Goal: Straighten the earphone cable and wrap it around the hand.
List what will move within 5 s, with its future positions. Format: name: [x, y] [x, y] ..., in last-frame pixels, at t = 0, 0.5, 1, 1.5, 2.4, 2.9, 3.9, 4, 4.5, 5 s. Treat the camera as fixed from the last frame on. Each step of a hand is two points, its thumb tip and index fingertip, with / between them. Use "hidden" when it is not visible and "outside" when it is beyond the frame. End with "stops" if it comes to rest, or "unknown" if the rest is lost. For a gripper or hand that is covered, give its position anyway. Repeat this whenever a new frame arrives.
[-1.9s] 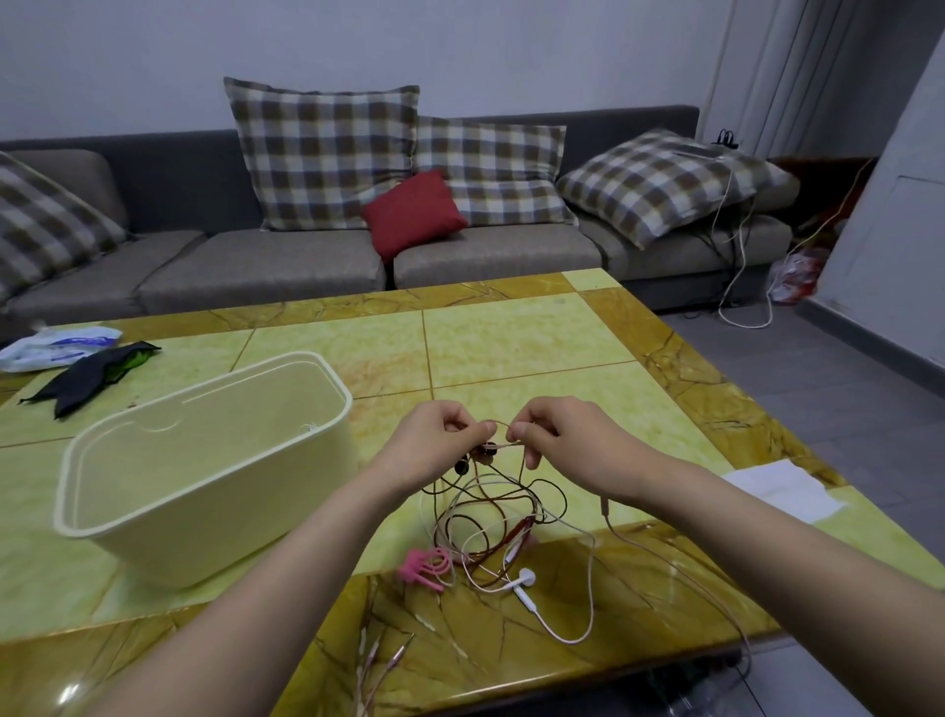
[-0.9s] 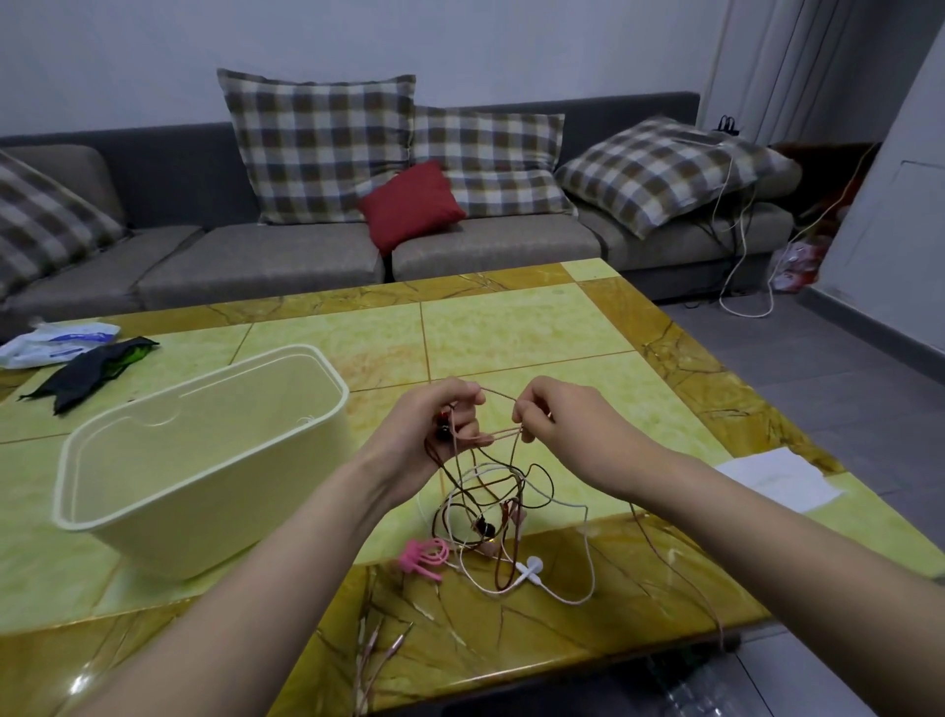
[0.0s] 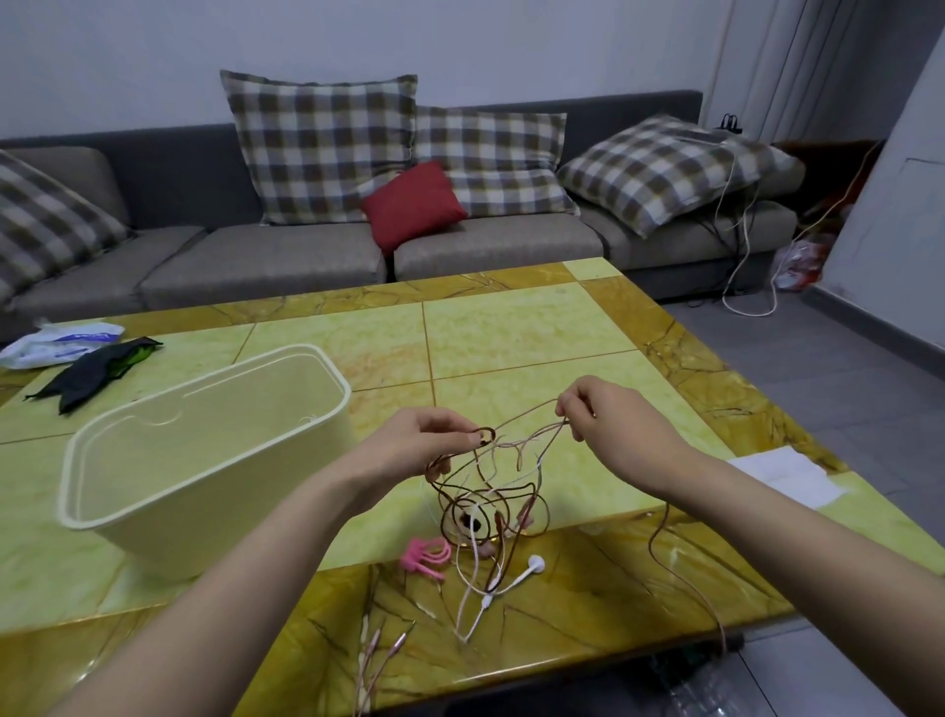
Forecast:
pale pink earphone cable: [529, 436] [535, 428] [540, 424] [542, 408] [534, 418] [543, 434] [551, 426] [543, 412] [547, 440] [550, 418]
red and black earphones: [484, 506] [478, 512] [490, 524] [493, 517] [502, 516] stops
white earphones: [492, 569] [484, 571] [535, 562] stops
left hand: [481, 435]/[485, 445] [491, 443]/[489, 461] [527, 438]/[521, 425] [506, 392]/[502, 413] [478, 391]/[465, 396] [499, 432]/[491, 446] [490, 448]/[478, 464] [481, 401]/[476, 423] [543, 410]/[540, 421] [531, 394]/[522, 411]
right hand: [563, 388]/[557, 410] [568, 372]/[554, 394] [553, 367]/[538, 386] [579, 371]/[563, 387] [610, 418]/[587, 415] [623, 420]/[600, 418] [610, 391]/[599, 408] [610, 395]/[599, 412] [555, 407]/[548, 429] [580, 396]/[572, 414]

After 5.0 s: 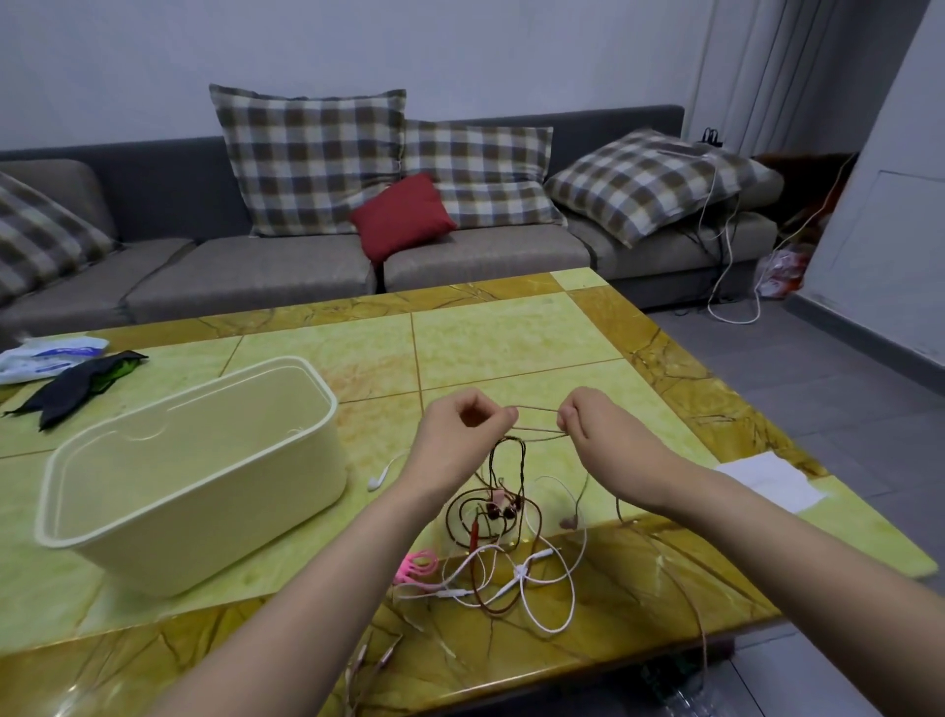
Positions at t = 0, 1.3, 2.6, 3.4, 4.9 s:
pale pink earphone cable: [534, 427] [513, 420] [486, 427] [474, 489] [520, 391]
red and black earphones: [493, 525] [488, 524] [470, 527] [476, 537] [470, 525]
left hand: [516, 404]/[506, 421] [466, 378]/[480, 395] [428, 403]/[446, 451] [446, 401]/[477, 442] [441, 392]/[432, 431]
right hand: [564, 405]/[556, 423] [550, 410]/[535, 424] [547, 440]/[546, 460] [491, 435]/[502, 385] [630, 358]/[625, 380]

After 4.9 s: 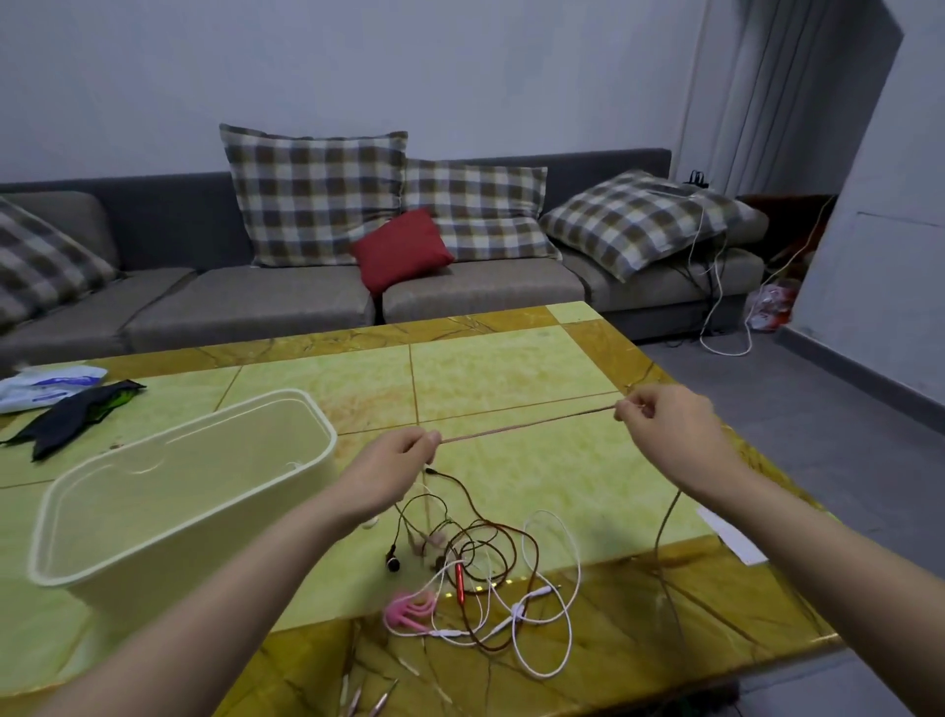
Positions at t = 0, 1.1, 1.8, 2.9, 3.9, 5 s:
pale pink earphone cable: [517, 427] [485, 401] [471, 401] [503, 436] [454, 438] [452, 416]
left hand: [440, 427]/[431, 467] [443, 378]/[468, 398] [381, 362]/[409, 373] [494, 415]/[543, 418] [485, 377]/[503, 412] [437, 346]/[472, 336]
right hand: [624, 395]/[619, 416] [578, 434]/[570, 405] [546, 422]/[535, 462] [520, 389]/[526, 415] [491, 460]/[471, 485] [501, 450]/[485, 472]

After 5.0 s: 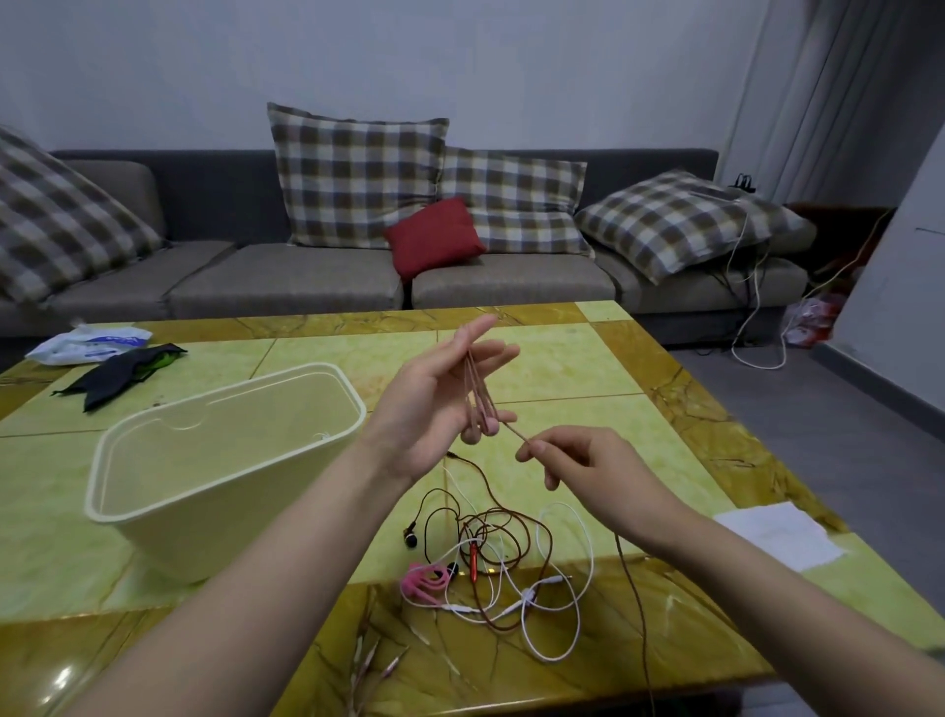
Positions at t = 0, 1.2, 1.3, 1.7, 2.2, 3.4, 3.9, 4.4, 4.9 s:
pale pink earphone cable: [481, 399] [468, 397] [467, 389] [485, 451] [513, 423] [505, 431] [450, 461] [462, 534] [462, 499]
left hand: [472, 330]/[508, 322] [457, 331]/[484, 314] [458, 330]/[491, 319] [493, 426]/[516, 446] [511, 369]/[552, 342] [488, 374]/[545, 369] [457, 406]/[492, 406] [471, 514]/[490, 566] [447, 451]/[493, 446]
right hand: [527, 436]/[510, 456] [519, 448]/[503, 465] [517, 449]/[499, 467] [546, 394]/[547, 423] [550, 410]/[552, 448] [542, 429]/[532, 455] [487, 513]/[479, 537] [465, 482]/[487, 516] [486, 450]/[487, 482]

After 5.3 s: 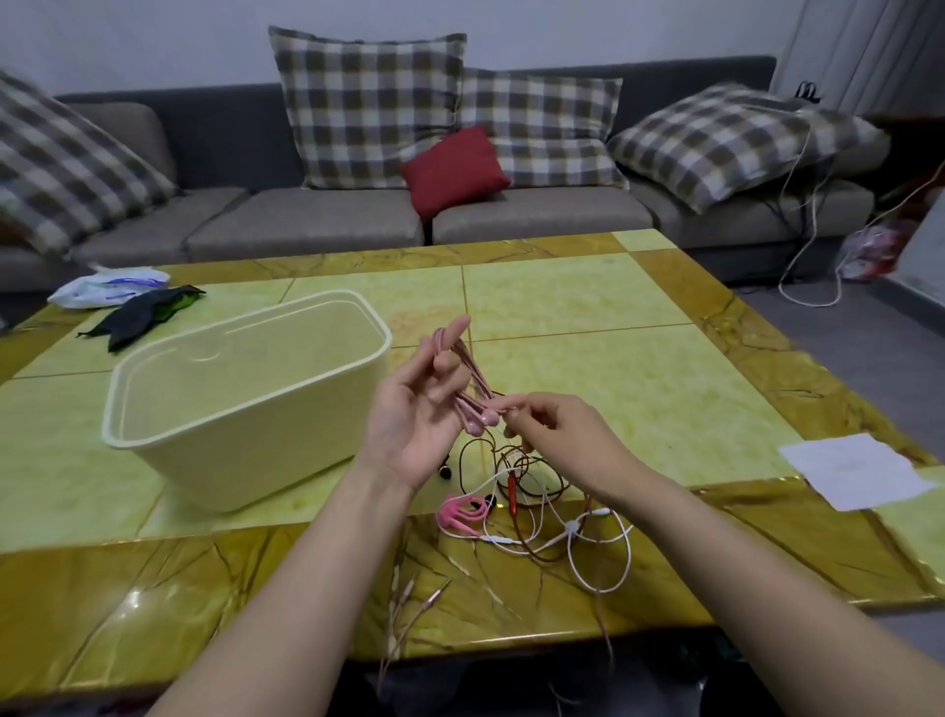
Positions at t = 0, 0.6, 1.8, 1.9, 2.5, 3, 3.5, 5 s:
pale pink earphone cable: [470, 384] [503, 430] [510, 437] [513, 443] [483, 437] [417, 382] [457, 385] [537, 441]
left hand: [442, 336]/[482, 320] [510, 413]/[547, 436] [513, 422]/[537, 452] [520, 429]/[541, 475] [491, 405]/[529, 415] [372, 333]/[419, 316] [475, 392]/[494, 407] [526, 381]/[596, 389]
right hand: [508, 408]/[496, 432] [537, 382]/[529, 408] [515, 438]/[504, 453] [519, 439]/[513, 447] [530, 421]/[517, 428] [476, 460]/[463, 467] [502, 436]/[492, 467] [607, 397]/[594, 451]

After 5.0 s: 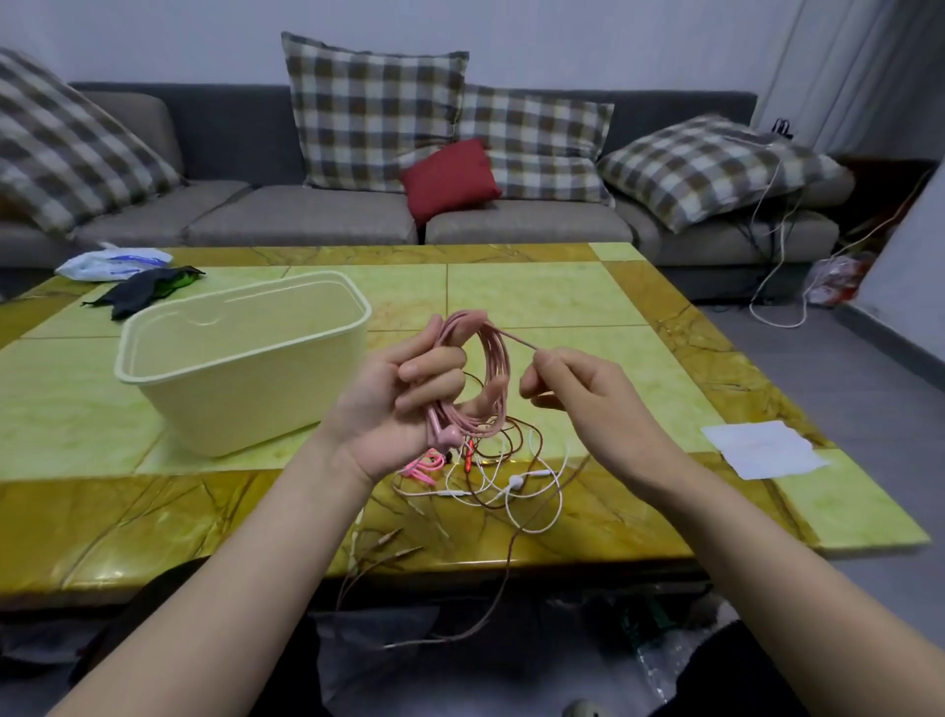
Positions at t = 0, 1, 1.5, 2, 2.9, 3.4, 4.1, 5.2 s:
pale pink earphone cable: [472, 381] [478, 390] [465, 343] [479, 389] [502, 374] [465, 361] [512, 390] [483, 340]
left hand: [466, 333]/[517, 339] [497, 367]/[529, 398] [444, 274]/[499, 269] [499, 386]/[507, 422] [490, 307]/[551, 315] [491, 314]/[514, 360] [526, 344]/[578, 381] [486, 271]/[527, 286]
right hand: [533, 353]/[517, 392] [520, 350]/[530, 385] [501, 387]/[479, 418] [504, 438]/[494, 464] [527, 421]/[500, 442] [502, 468]/[504, 497] [575, 380]/[540, 375] [531, 405]/[521, 451]

